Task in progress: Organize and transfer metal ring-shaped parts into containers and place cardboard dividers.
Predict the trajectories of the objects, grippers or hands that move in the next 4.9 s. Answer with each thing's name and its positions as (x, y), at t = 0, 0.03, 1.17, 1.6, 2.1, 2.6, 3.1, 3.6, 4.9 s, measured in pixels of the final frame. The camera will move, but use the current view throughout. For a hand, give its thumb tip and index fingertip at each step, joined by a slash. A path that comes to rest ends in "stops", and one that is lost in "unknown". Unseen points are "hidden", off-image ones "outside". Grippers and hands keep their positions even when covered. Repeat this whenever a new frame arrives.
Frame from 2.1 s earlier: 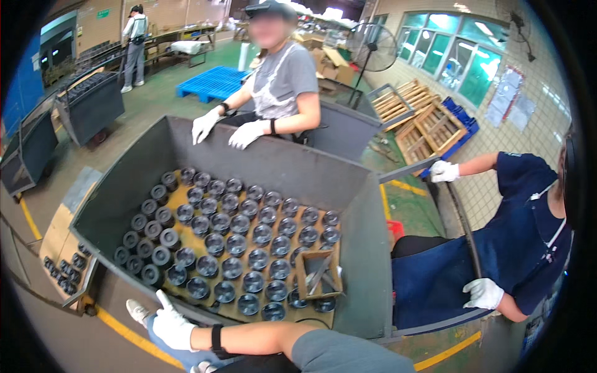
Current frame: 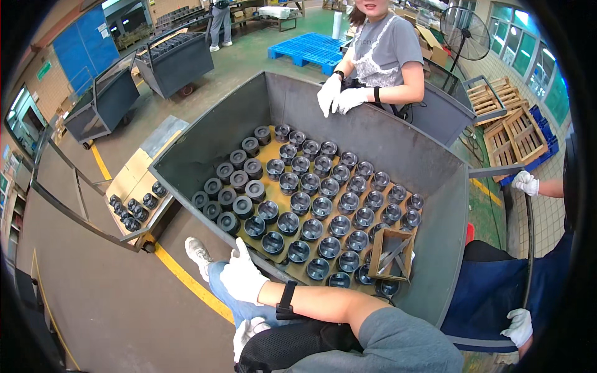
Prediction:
left hand: (241, 323)/(259, 321) (240, 323)/(258, 321) (234, 332)/(247, 326) (170, 291)/(178, 291) (171, 157)/(166, 154) (201, 151)/(192, 155) stops
right hand: (232, 279)/(236, 276) (232, 280)/(235, 276) (224, 272)/(223, 267) (245, 260)/(250, 232) (243, 259)/(260, 250) (296, 120)/(300, 124) (292, 103)/(293, 108) (293, 112)/(293, 119) (283, 155)/(284, 157)

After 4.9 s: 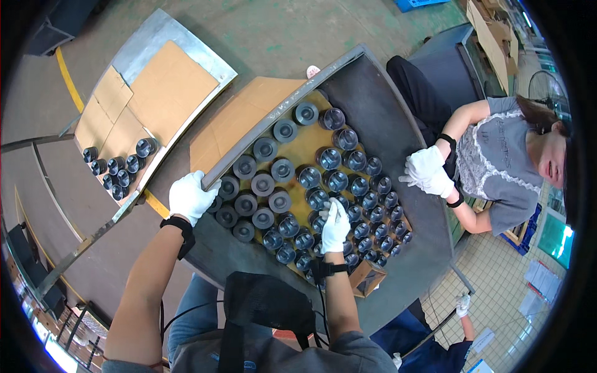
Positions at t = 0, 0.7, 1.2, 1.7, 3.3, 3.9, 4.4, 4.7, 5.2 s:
left hand: (221, 185)/(204, 186) (218, 179)/(202, 177) (206, 172)/(194, 166) (217, 175)/(203, 172) (33, 207)/(34, 202) (72, 117)/(72, 114) (31, 168)/(30, 166) (20, 221)/(20, 223) (36, 223)/(31, 207)
right hand: (333, 207)/(331, 201) (310, 266)/(314, 258) (376, 299)/(374, 298) (344, 275)/(348, 270) (243, 250)/(250, 248) (227, 267)/(233, 268) (187, 296)/(192, 295) (198, 273)/(208, 271) (198, 215)/(206, 217)

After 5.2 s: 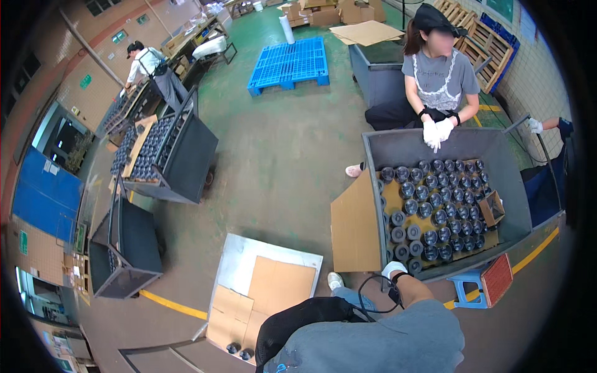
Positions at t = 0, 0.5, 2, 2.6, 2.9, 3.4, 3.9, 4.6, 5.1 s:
wide slotted cardboard sheet: (366, 33) (366, 33) (366, 33) (366, 33) (366, 33) (367, 30) (366, 35) (356, 47) (355, 48)
creased rectangular cardboard sheet: hidden hidden (344, 43) (344, 43) (344, 43) (344, 43) (376, 41) (371, 67) (360, 68)
left hand: outside (235, 323)/(230, 310) (269, 51)/(273, 49) (285, 32)/(293, 32) (305, 37)/(308, 41) (323, 46)/(323, 51) (327, 40)/(328, 45) (322, 38)/(322, 42) (319, 36)/(317, 43)
right hand: (384, 273)/(387, 272) (382, 275)/(384, 275) (329, 95)/(332, 102) (342, 73)/(347, 80) (355, 60)/(358, 67) (361, 46)/(363, 53) (357, 40)/(358, 47) (369, 90)/(369, 94) (374, 95)/(375, 99)

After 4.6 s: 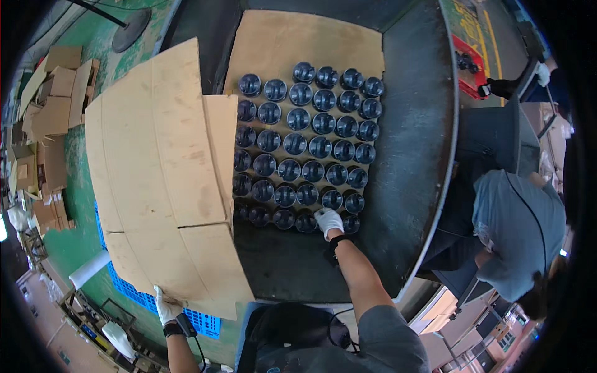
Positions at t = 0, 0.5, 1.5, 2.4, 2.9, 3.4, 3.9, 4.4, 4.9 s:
wide slotted cardboard sheet: (159, 182) (152, 178) (168, 175) (284, 133) (276, 133) (281, 133) (311, 141) (328, 147) (328, 147)
narrow cardboard sheet with torn edge: hidden hidden hidden hidden hidden hidden (227, 134) (246, 142) (241, 147)
creased rectangular cardboard sheet: (220, 159) (196, 168) (237, 152) (290, 224) (260, 233) (256, 226) stops
left hand: (155, 287)/(161, 281) (153, 296)/(163, 290) (163, 287)/(166, 282) (169, 246)/(142, 236) (177, 256)/(147, 239) (173, 259)/(147, 241) (167, 260)/(144, 243) (171, 256)/(147, 238) (166, 253)/(156, 241)
right hand: (315, 212)/(319, 211) (312, 195)/(319, 193) (231, 217)/(227, 208) (344, 155)/(343, 143) (327, 171)/(328, 158) (321, 154)/(324, 155) (364, 169)/(368, 164) (285, 186)/(275, 181) (241, 191)/(234, 189)

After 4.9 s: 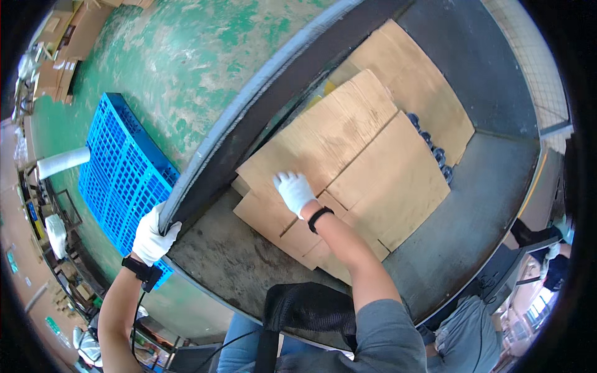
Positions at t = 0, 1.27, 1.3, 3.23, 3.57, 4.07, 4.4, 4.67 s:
wide slotted cardboard sheet: (387, 191) (387, 191) (387, 191) (387, 191) (381, 201) stops
narrow cardboard sheet with torn edge: (312, 145) (431, 306) (433, 299) (426, 255) (440, 262) (445, 272) (436, 272) (429, 272)
creased rectangular cardboard sheet: (266, 214) (266, 214) (266, 214) (266, 214) (266, 214) (266, 214) (266, 214) (306, 142)
left hand: (177, 225)/(171, 204) (194, 222)/(195, 188) (206, 223)/(217, 190) (315, 198)/(317, 173) (325, 198)/(329, 177) (316, 201)/(332, 190) (294, 173)/(295, 159) (246, 164)/(244, 148)
right hand: (285, 189)/(279, 181) (416, 315)/(416, 315) (408, 313)/(407, 312) (384, 306)/(383, 307) (418, 319)/(417, 315) (433, 328)/(432, 323) (420, 324)/(419, 319) (418, 323)/(418, 318)

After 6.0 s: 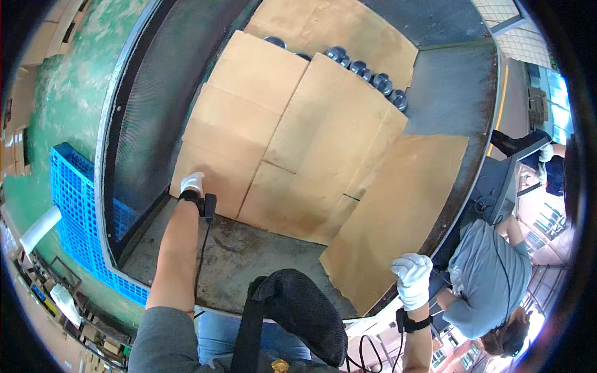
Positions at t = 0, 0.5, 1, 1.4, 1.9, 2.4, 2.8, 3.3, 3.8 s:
narrow cardboard sheet with torn edge: (396, 214) (389, 214) (392, 218) (387, 217) (387, 216) (389, 217) (384, 216) stops
left hand: (204, 184)/(196, 176) (229, 199)/(230, 199) (186, 185)/(180, 179) (181, 175)/(176, 161) (178, 176)/(174, 161) (177, 173)/(173, 160) (173, 171)/(174, 161) (179, 172)/(177, 157) (186, 178)/(178, 163)
right hand: (396, 271)/(393, 271) (388, 272)/(382, 270) (387, 272)/(384, 271) (386, 272)/(381, 270) (388, 273)/(384, 272) (384, 274)/(380, 272) (382, 273)/(377, 272) (378, 272)/(372, 269) (376, 269)/(372, 269)

